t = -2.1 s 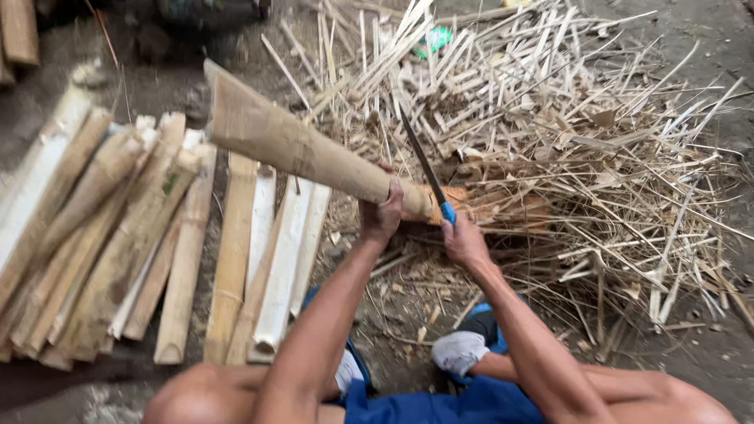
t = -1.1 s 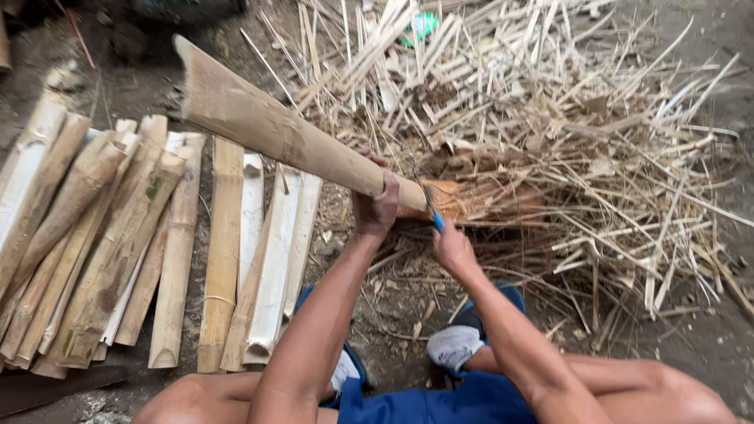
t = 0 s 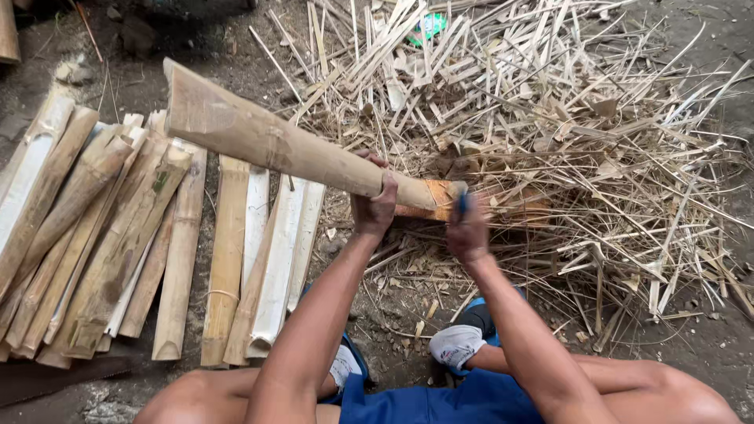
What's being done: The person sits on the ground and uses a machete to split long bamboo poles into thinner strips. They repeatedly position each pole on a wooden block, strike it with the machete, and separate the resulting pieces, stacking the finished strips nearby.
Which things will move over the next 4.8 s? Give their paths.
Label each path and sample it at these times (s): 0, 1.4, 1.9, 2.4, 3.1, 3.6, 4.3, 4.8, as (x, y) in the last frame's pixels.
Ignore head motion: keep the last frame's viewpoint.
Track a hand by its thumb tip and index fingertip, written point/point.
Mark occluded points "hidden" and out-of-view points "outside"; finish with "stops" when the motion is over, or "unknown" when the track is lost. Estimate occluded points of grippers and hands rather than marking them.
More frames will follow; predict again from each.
machete with blue handle: (457, 177) (369, 152) (295, 204) (219, 241) (258, 231) (305, 197) (410, 170) (456, 166)
split bamboo piece: (300, 153) (253, 68) (220, 289) (111, 249) (118, 245) stops
split bamboo piece with grey smudge: (279, 261) (279, 261) (279, 261) (279, 261) (281, 241) (241, 251) (323, 125) (421, 155)
left hand: (388, 180)/(371, 157) (257, 162)/(197, 115) (228, 303)/(192, 276) (162, 263)/(110, 253) (277, 284)/(273, 274) (237, 241)/(253, 233) (342, 91)/(255, 30) (444, 116)/(350, 27)
right hand: (451, 208)/(470, 192) (393, 226)/(400, 236) (331, 260)/(343, 263) (282, 276)/(297, 271) (306, 267)/(320, 262) (347, 250)/(358, 248) (423, 247)/(435, 233) (472, 246)/(476, 234)

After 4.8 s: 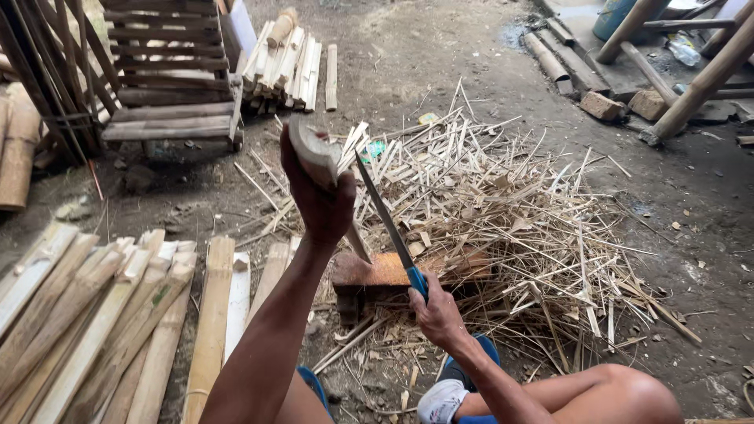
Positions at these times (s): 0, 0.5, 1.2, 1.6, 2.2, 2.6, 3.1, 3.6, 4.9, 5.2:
machete with blue handle: (389, 224) (379, 229) (364, 234) (362, 242) (352, 166) (366, 238) (343, 183) (342, 159) (353, 235) (335, 190)
split bamboo piece with grey smudge: (336, 194) (349, 192) (322, 188) (311, 183) (305, 179) (307, 173) (307, 183) (315, 189) (296, 187) (295, 182)
left hand: (349, 171)/(283, 126) (361, 168)/(305, 118) (332, 168)/(269, 125) (317, 162)/(257, 118) (313, 159)/(251, 118) (316, 157)/(254, 114) (305, 173)/(264, 127) (325, 178)/(281, 129) (305, 171)/(248, 127) (307, 173)/(252, 130)
right hand: (412, 287)/(416, 278) (399, 266)/(401, 271) (385, 271)/(389, 269) (378, 273)/(384, 269) (382, 259)/(387, 254) (387, 284)/(393, 279) (377, 261)/(380, 253) (365, 244)/(365, 241) (372, 273)/(383, 270) (370, 267)/(377, 263)

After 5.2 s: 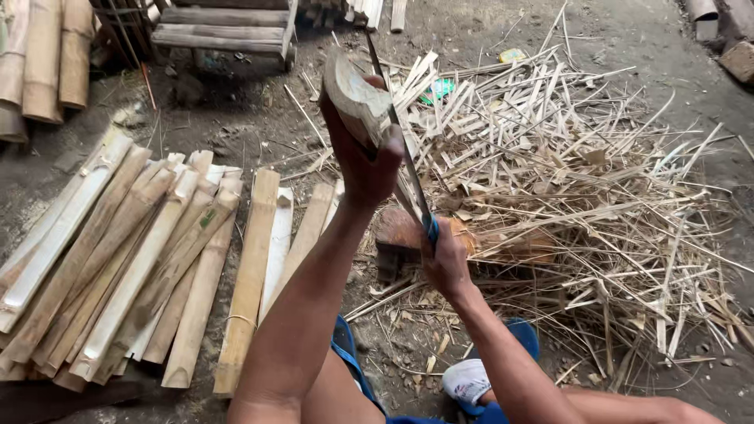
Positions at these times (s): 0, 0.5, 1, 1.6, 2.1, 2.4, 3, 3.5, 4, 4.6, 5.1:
machete with blue handle: (403, 147) (447, 228) (444, 166) (456, 221) (455, 222) (429, 168) (419, 153) (446, 220) (456, 243) (578, 208) (478, 118)
split bamboo piece with grey smudge: (379, 147) (383, 159) (406, 161) (401, 161) (394, 160) (394, 157) (395, 156) (384, 160) (382, 158) (354, 166) (324, 193)
left hand: (393, 137)/(337, 75) (380, 128)/(345, 75) (401, 134)/(413, 122) (396, 139)/(403, 125) (377, 127)/(392, 112) (379, 127)/(388, 112) (418, 137)/(358, 99) (401, 135)/(337, 104) (386, 131)/(325, 99) (403, 197)/(386, 167) (410, 209)/(383, 179)
right hand: (428, 238)/(435, 234) (453, 277)/(464, 275) (477, 270)/(470, 269) (468, 262)/(469, 287) (462, 254)/(464, 272) (445, 251)/(446, 264) (444, 265)/(437, 273) (445, 261)/(445, 277) (462, 276)/(465, 293) (554, 253)/(558, 259) (472, 219)/(478, 207)

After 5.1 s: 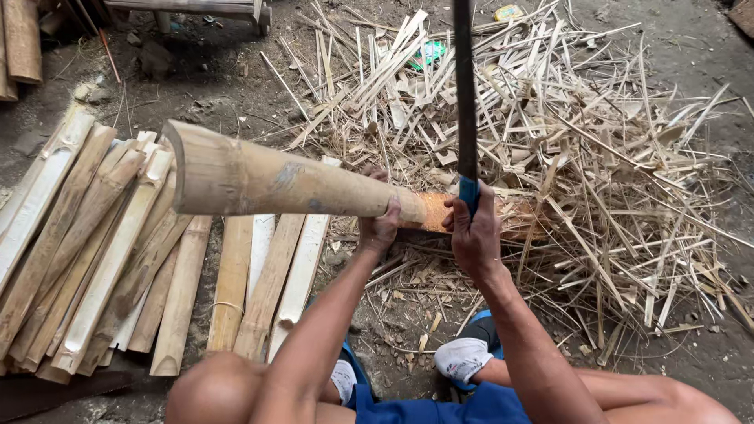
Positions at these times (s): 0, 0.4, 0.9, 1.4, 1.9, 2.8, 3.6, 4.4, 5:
machete with blue handle: (465, 100) (417, 153) (411, 160) (423, 183) (432, 192) (461, 93) (429, 194) (449, 232) (407, 163)
split bamboo piece with grey smudge: (304, 186) (314, 182) (307, 174) (319, 183) (303, 184) (297, 186) (312, 166) (363, 137) (360, 159)
left hand: (396, 200)/(366, 168) (400, 194)/(378, 166) (402, 195)/(378, 167) (403, 192)/(382, 168) (402, 191)/(375, 167) (394, 194)/(370, 169) (398, 191)/(377, 161) (369, 139)/(358, 130) (381, 132)/(306, 77)
right hand: (461, 208)/(467, 196) (441, 210)/(443, 213) (432, 217)/(440, 215) (432, 224)/(442, 218) (435, 227)/(446, 226) (455, 188)/(457, 188) (443, 236)/(455, 235) (452, 276)/(461, 279) (436, 258)/(442, 247)

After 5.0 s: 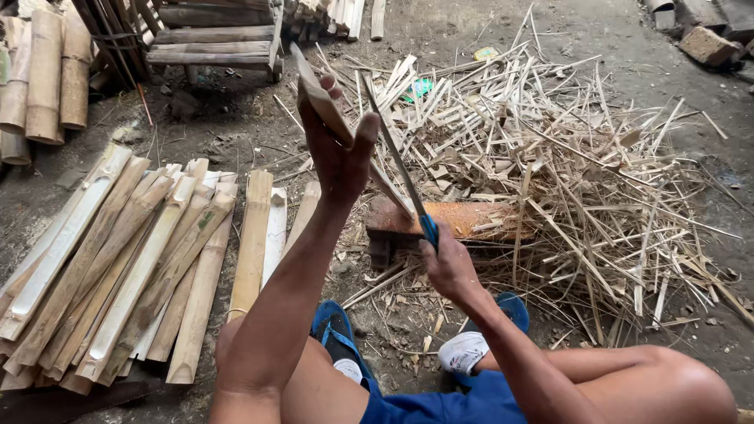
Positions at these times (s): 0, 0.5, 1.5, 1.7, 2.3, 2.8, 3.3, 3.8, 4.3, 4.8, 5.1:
machete with blue handle: (398, 163) (392, 186) (452, 119) (412, 195) (417, 185) (417, 203) (382, 137) (381, 160) (432, 112) (432, 216) (403, 127)
split bamboo piece with grey smudge: (353, 141) (355, 129) (356, 117) (367, 113) (370, 121) (357, 123) (354, 126) (357, 128) (355, 119) (351, 115) (367, 127)
left hand: (369, 119)/(311, 77) (361, 108)/(323, 61) (361, 81)/(309, 30) (375, 91)/(335, 39) (378, 89)/(341, 36) (363, 100)/(332, 43) (363, 118)/(340, 59) (367, 119)/(340, 63) (362, 102)/(332, 46) (328, 81)/(342, 61) (342, 90)/(357, 77)
right hand: (426, 245)/(432, 237) (410, 234)/(419, 225) (424, 219)/(431, 215) (421, 231)/(431, 230) (431, 229)/(434, 232) (428, 240)/(438, 241) (401, 210)/(406, 206) (406, 221)/(411, 217) (419, 203)/(422, 202) (435, 264)/(442, 267) (428, 232)/(421, 234)

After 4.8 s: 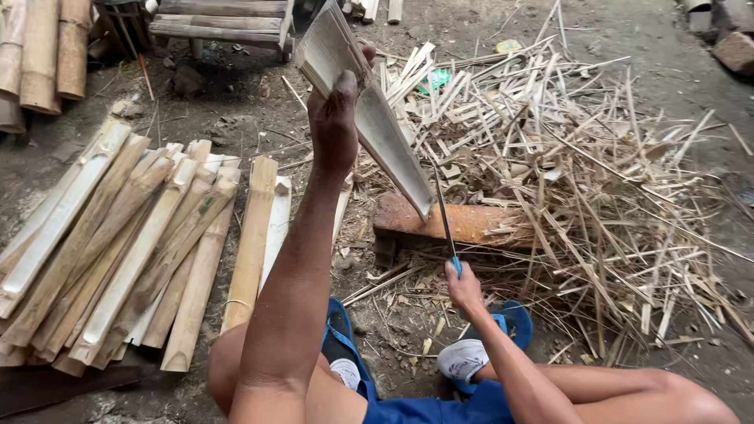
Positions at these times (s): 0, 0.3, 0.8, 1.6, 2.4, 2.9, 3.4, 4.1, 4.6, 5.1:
machete with blue handle: (444, 214) (422, 124) (422, 141) (406, 169) (418, 180) (446, 228) (444, 208) (432, 149) (419, 183) (420, 181)
split bamboo piece with grey smudge: (371, 115) (390, 133) (378, 154) (375, 148) (350, 132) (355, 123) (318, 154) (310, 162) (321, 151) (312, 155)
left hand: (347, 78)/(362, 53) (365, 91)/(381, 74) (341, 115)/(388, 109) (402, 135)/(338, 84) (361, 99)/(281, 74) (375, 117)/(301, 92) (387, 185)/(369, 164) (399, 192)/(379, 165) (404, 191)/(390, 169) (403, 194)/(384, 169)
right hand: (446, 264)/(453, 268) (445, 238)/(435, 238) (458, 255)/(455, 265) (439, 258)/(432, 272) (418, 236)/(421, 250) (451, 265)/(452, 279) (452, 259)/(459, 250) (452, 202)/(453, 205) (435, 225)/(444, 227) (436, 229)/(445, 234)

